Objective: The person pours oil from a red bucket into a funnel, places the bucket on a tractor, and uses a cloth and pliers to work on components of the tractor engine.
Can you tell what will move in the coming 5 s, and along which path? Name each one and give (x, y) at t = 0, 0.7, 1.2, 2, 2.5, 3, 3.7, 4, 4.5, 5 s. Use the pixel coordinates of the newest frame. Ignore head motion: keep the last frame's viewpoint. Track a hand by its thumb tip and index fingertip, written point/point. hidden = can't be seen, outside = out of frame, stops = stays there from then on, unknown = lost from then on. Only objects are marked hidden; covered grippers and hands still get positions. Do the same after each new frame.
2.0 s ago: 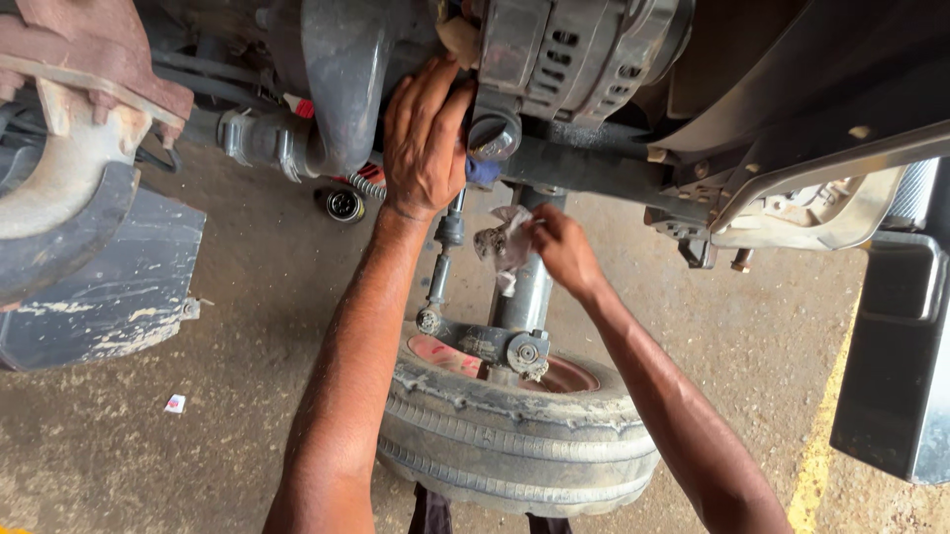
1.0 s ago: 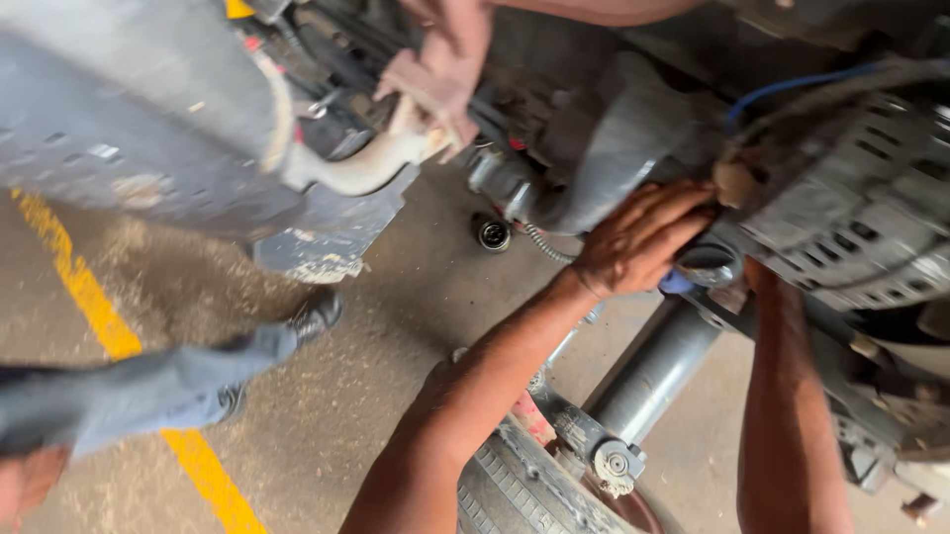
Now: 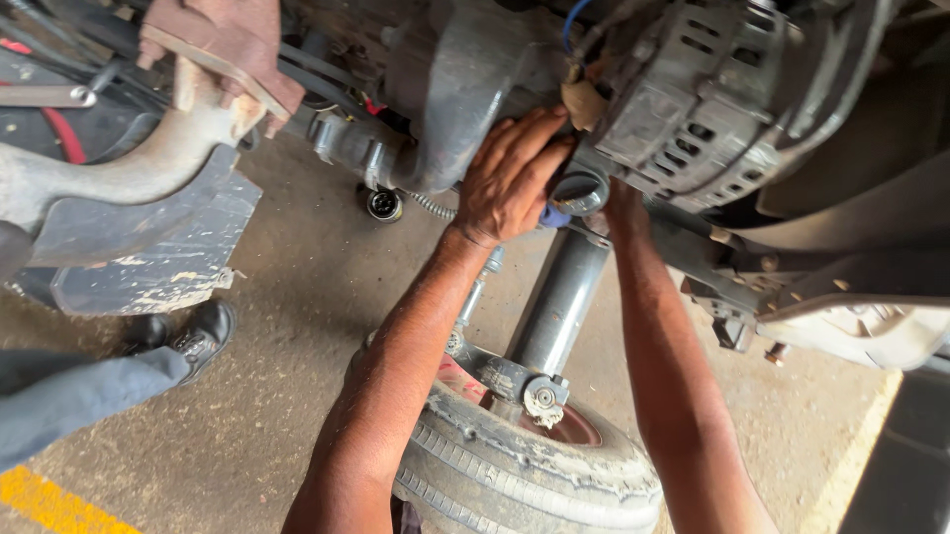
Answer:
dirty white cloth: (597, 223) (553, 289) (531, 302) (575, 238) (578, 235) (569, 242) (565, 249) (529, 279) (526, 287) (533, 308)
left hand: (549, 178)/(566, 139) (540, 178)/(559, 146) (531, 183)/(551, 150) (544, 185)/(562, 146) (539, 176)/(558, 144) (539, 178)/(561, 149) (539, 180)/(562, 148) (538, 181)/(561, 147) (536, 181)/(555, 144) (542, 174)/(556, 139)
right hand: (604, 164)/(610, 151) (587, 269)/(571, 261) (555, 297)/(550, 290) (598, 180)/(605, 166) (603, 171)/(608, 159) (580, 188)/(584, 173) (588, 200)/(588, 187) (556, 273)/(545, 263) (541, 304)/(537, 295) (574, 287)/(564, 281)

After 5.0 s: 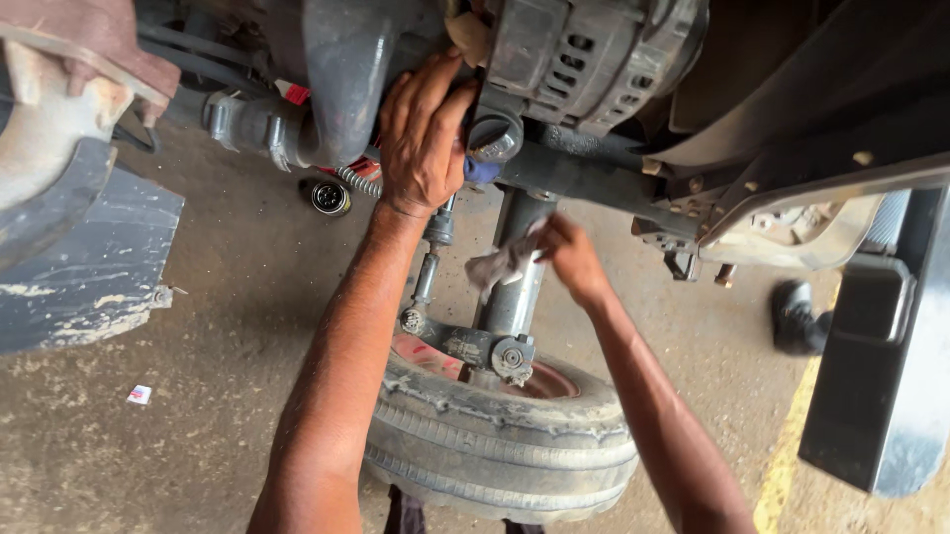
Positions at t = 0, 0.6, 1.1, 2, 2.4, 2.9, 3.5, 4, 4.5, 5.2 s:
dirty white cloth: (505, 263) (529, 190) (539, 180) (534, 172) (533, 170) (527, 173) (523, 182) (529, 182) (511, 200) (479, 260)
right hand: (541, 232)/(531, 227) (577, 116)/(579, 112) (529, 123)/(528, 113) (526, 105)/(529, 92) (531, 110)/(536, 96) (523, 102)/(531, 87) (506, 135)/(513, 100) (509, 140)/(506, 127) (514, 184)/(503, 174) (489, 256)/(483, 255)

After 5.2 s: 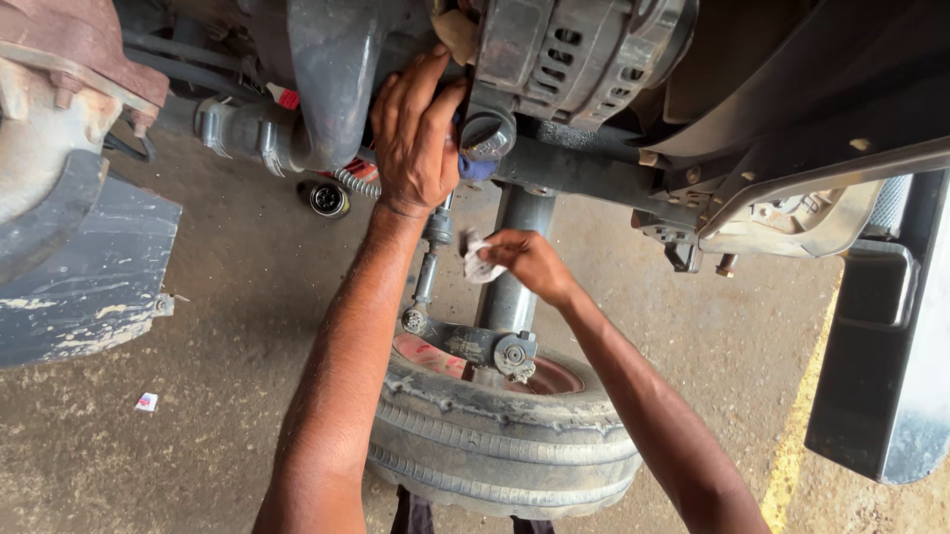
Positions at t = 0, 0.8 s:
dirty white cloth: (481, 258) (504, 200)
right hand: (490, 253)/(485, 252) (536, 168)/(532, 151)

